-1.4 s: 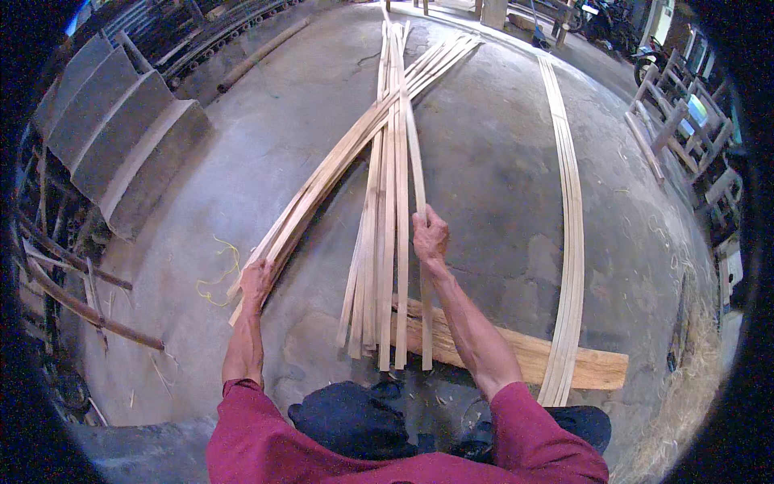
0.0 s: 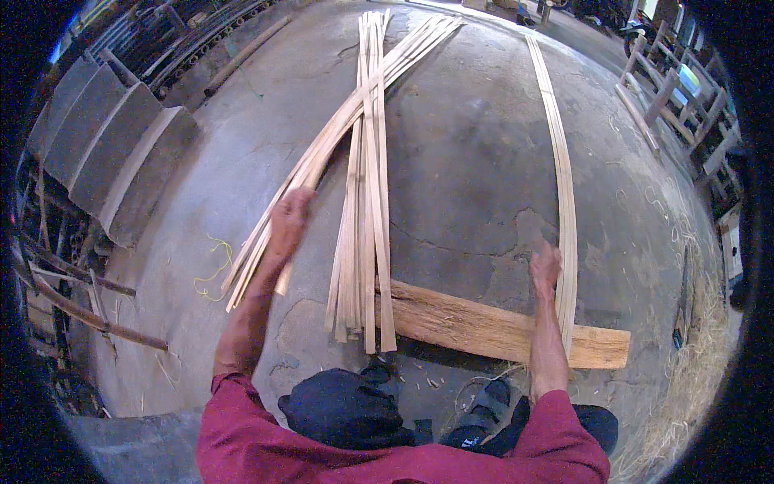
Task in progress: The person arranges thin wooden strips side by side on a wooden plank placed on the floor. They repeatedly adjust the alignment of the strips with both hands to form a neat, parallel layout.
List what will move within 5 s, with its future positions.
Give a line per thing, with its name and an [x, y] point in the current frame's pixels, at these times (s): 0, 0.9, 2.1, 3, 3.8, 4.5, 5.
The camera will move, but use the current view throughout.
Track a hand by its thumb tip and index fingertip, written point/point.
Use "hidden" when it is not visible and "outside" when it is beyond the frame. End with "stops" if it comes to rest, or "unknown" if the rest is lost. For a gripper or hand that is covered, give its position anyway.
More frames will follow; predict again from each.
thin wooden strip: [333, 136] [311, 149] hidden hidden hidden hidden hidden
thin wooden strip: [559, 169] [529, 162] hidden hidden hidden hidden hidden
thin wooden strip: [561, 169] [561, 169] [563, 175] [314, 147] hidden hidden hidden
thin wooden strip: [565, 169] [565, 169] [565, 169] [564, 171] [454, 141] [382, 152] [384, 158]
left hand: [306, 197]/[315, 200] [255, 234]/[254, 245] [378, 285]/[378, 272] [265, 217]/[261, 223] [307, 244]/[303, 230] unknown
right hand: [533, 255]/[543, 246] [514, 233]/[525, 222] [552, 274]/[558, 266] [563, 300]/[570, 286] [449, 200]/[457, 183] [392, 227]/[395, 217] [384, 230]/[388, 224]

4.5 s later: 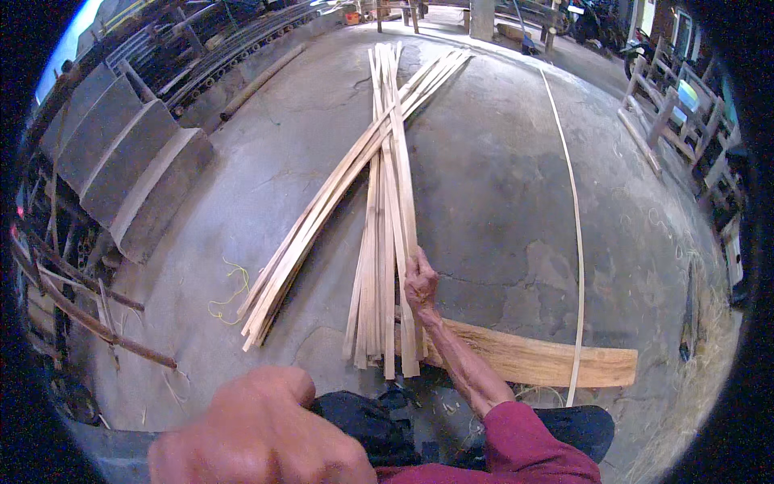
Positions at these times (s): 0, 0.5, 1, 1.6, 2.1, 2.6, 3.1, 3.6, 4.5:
thin wooden strip: [406, 188] [407, 193] [412, 204] hidden hidden hidden hidden hidden hidden
thin wooden strip: [574, 196] [574, 196] [574, 196] [575, 214] [485, 185] [364, 195] [322, 187] [308, 181] hidden
right hand: [411, 259]/[413, 249] [402, 261]/[405, 256] [402, 269]/[404, 261] [564, 288]/[565, 288] [450, 231]/[445, 237] [425, 233]/[422, 234] [552, 265]/[549, 258] [553, 331]/[551, 330] [525, 354]/[520, 338]

